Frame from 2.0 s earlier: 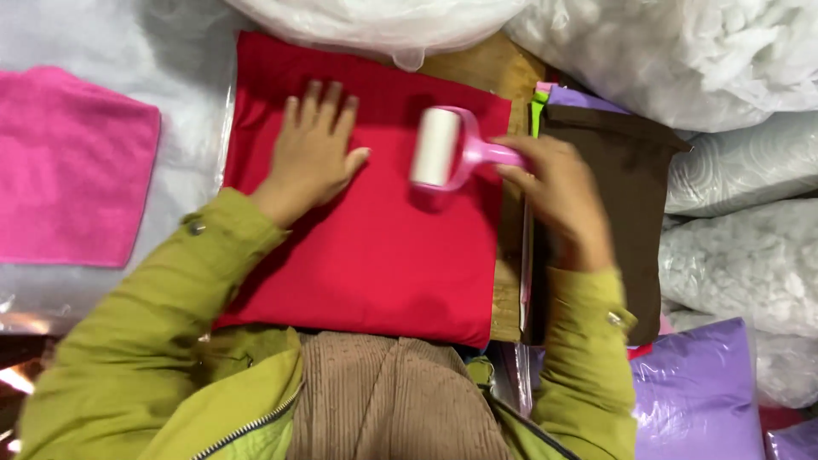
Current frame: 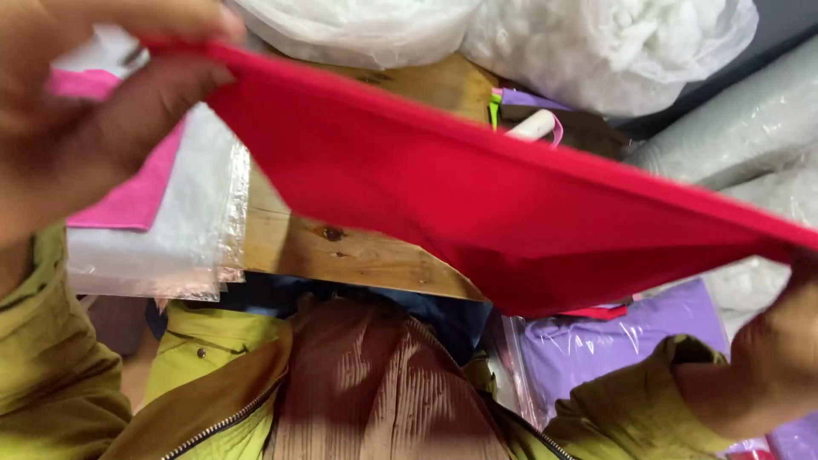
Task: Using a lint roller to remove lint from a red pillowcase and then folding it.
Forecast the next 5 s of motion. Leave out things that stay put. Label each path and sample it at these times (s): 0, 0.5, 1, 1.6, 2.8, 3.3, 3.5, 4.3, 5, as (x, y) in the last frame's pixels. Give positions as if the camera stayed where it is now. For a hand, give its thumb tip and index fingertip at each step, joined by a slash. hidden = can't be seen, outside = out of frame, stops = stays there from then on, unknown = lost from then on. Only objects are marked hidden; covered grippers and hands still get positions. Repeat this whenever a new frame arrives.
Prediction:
red pillowcase: hidden (380, 148) (365, 168) (357, 185) (353, 204) (362, 190) (355, 202) (354, 186) (348, 172)
pink lint roller: (543, 133) (543, 133) (543, 133) (395, 224) (409, 184) (393, 139) (484, 147) (479, 92) (392, 191)

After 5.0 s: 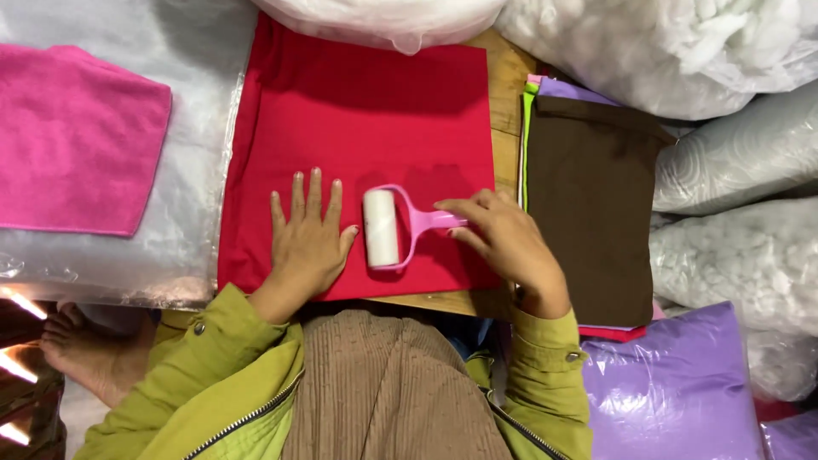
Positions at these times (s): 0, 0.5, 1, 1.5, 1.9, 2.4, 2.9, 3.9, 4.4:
red pillowcase: (358, 164) (358, 168) (367, 186) (358, 187) (363, 186) (368, 162) (361, 166) (352, 166) (353, 185)
pink lint roller: (408, 225) (444, 278) (508, 282) (533, 241) (521, 196) (515, 114) (477, 128) (414, 289) (476, 280)
left hand: (354, 228)/(336, 185) (350, 244)/(332, 197) (310, 255)/(285, 211) (328, 243)/(306, 197) (306, 183)/(274, 149) (362, 86)/(363, 52) (352, 129)/(336, 85) (356, 227)/(334, 181) (307, 254)/(289, 209)
right hand: (453, 231)/(440, 206) (488, 295)/(479, 268) (545, 310)/(541, 283) (565, 275)/(572, 250) (556, 217)/(557, 194) (546, 131)/(549, 115) (518, 146)/(517, 121) (458, 292)/(450, 268) (520, 298)/(517, 272)

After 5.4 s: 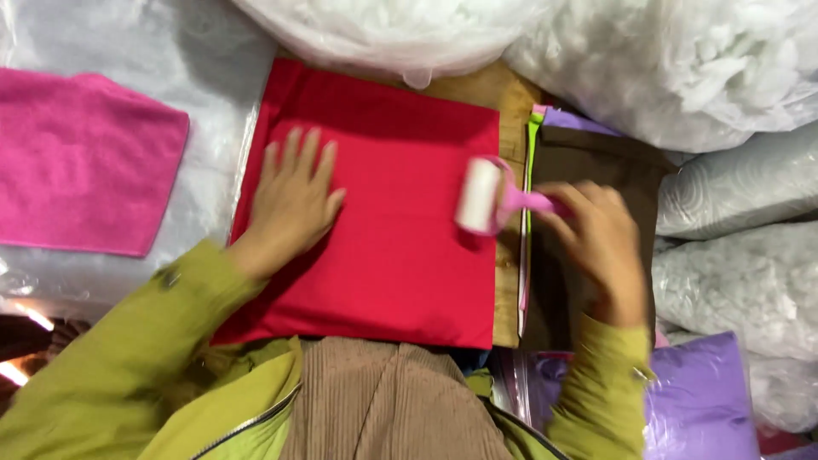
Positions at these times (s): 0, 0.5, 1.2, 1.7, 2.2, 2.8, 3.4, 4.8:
pink lint roller: (505, 198) (462, 135) (544, 128) (530, 227) (486, 307) (439, 331) (523, 286) (469, 105)
left hand: (344, 191)/(331, 146) (373, 136)/(362, 98) (367, 141)/(359, 104) (325, 221)/(312, 183) (354, 263)/(341, 220) (374, 259)/(364, 212) (311, 257)/(297, 211) (392, 138)/(388, 99)
right hand: (541, 216)/(539, 192) (501, 155)/(500, 130) (574, 148)/(581, 126) (565, 249)/(566, 223) (526, 322)/(527, 298) (478, 333)/(475, 307) (560, 305)/(561, 277) (501, 129)/(502, 104)

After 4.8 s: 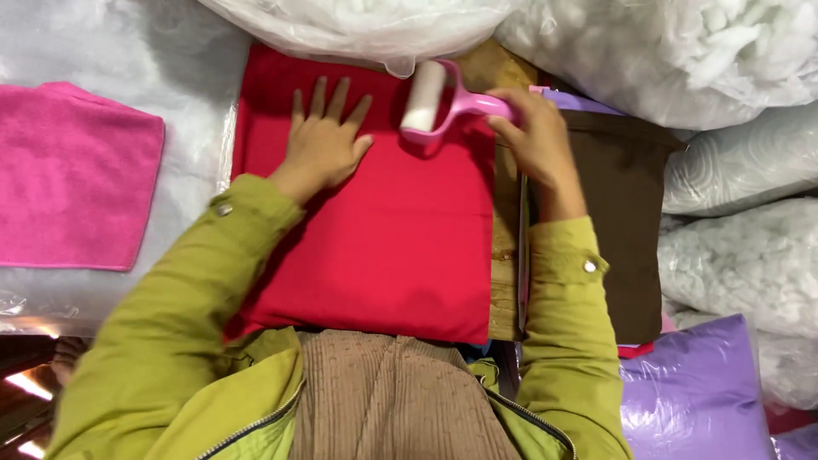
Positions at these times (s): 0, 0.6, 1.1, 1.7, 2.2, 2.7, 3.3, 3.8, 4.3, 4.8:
red pillowcase: (364, 202) (364, 202) (364, 202) (364, 202) (366, 205) (366, 203) (468, 292) (395, 155) (377, 221) (377, 196)
pink lint roller: (450, 101) (450, 204) (510, 269) (428, 323) (590, 255) (587, 253) (587, 253) (587, 253) (587, 253) (584, 239)
left hand: (374, 137)/(368, 95) (319, 203)/(305, 162) (312, 250)/(294, 210) (356, 283)/(346, 236) (443, 274)/(450, 247) (472, 247)/(488, 244) (457, 191)/(430, 189) unknown
right hand: (487, 121)/(487, 95) (493, 215)/(488, 189) (544, 286)/(548, 258) (477, 321)/(475, 293) (551, 282)/(586, 263) (463, 307)/(490, 275) (654, 346)/(653, 322) outside (566, 136)/(605, 85) (587, 256)/(603, 251)

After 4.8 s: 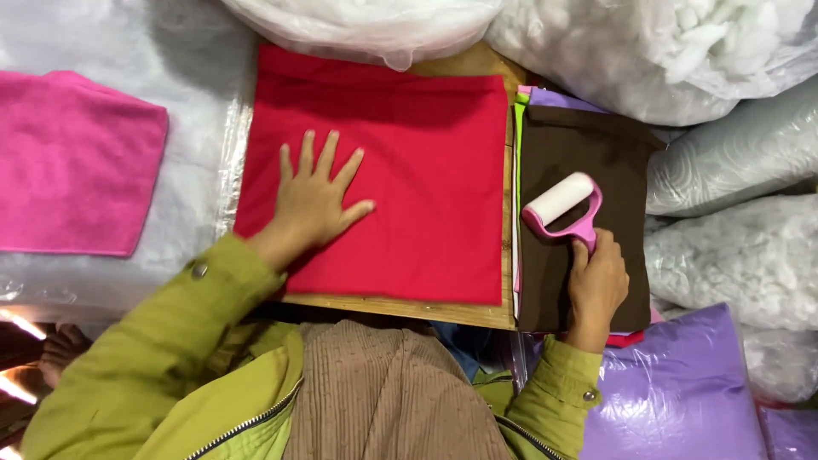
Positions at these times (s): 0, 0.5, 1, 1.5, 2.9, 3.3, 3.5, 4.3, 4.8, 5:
red pillowcase: (373, 183) (356, 198) (366, 214) (361, 212) (367, 190) (372, 188) (368, 189) (360, 187) (357, 201) (357, 201)
pink lint roller: (573, 220) (529, 277) (510, 272) (440, 236) (428, 94) (412, 141) (524, 160) (515, 259) (515, 344) (422, 323)
left hand: (373, 206)/(358, 155) (316, 257)/(299, 211) (374, 276)/(363, 230) (346, 225)/(332, 183) (369, 121)/(368, 85) (360, 111)/(353, 74) (319, 159)/(299, 118) (318, 247)/(306, 207) (340, 282)/(334, 239) (350, 271)/(339, 226)
right hand: (575, 240)/(591, 235) (533, 292)/(537, 268) (531, 309)/(537, 281) (473, 256)/(470, 231) (464, 114)/(465, 95) (450, 153)/(449, 127) (537, 173)/(540, 149) (537, 283)/(537, 256) (538, 360)/(538, 328) (466, 334)/(464, 306)

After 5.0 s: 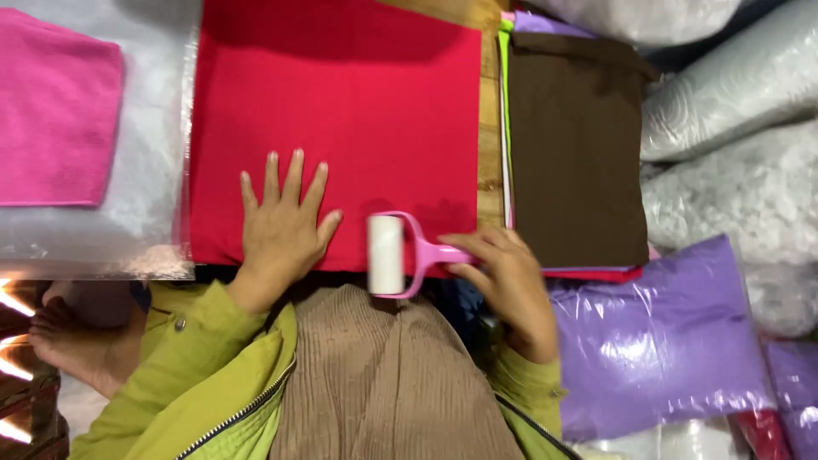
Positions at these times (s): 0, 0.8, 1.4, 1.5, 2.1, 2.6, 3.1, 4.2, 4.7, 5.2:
pink lint roller: (413, 254) (398, 209) (426, 176) (496, 171) (412, 96) (397, 54) (429, 117) (480, 201) (412, 235) (388, 185)
left hand: (338, 214)/(322, 169) (329, 181)/(314, 140) (318, 187)/(297, 140) (300, 190)/(279, 147) (328, 114)/(311, 71) (345, 98)/(338, 58) (336, 113)/(322, 70) (310, 197)/(294, 155) (344, 222)/(334, 178) (329, 158)/(310, 115)
right hand: (461, 268)/(457, 239) (444, 225)/(439, 198) (467, 189)/(463, 163) (520, 189)/(518, 161) (452, 118)/(451, 89) (436, 69)/(431, 41) (468, 127)/(465, 101) (504, 228)/(502, 197) (463, 244)/(454, 215) (434, 199)/(427, 170)

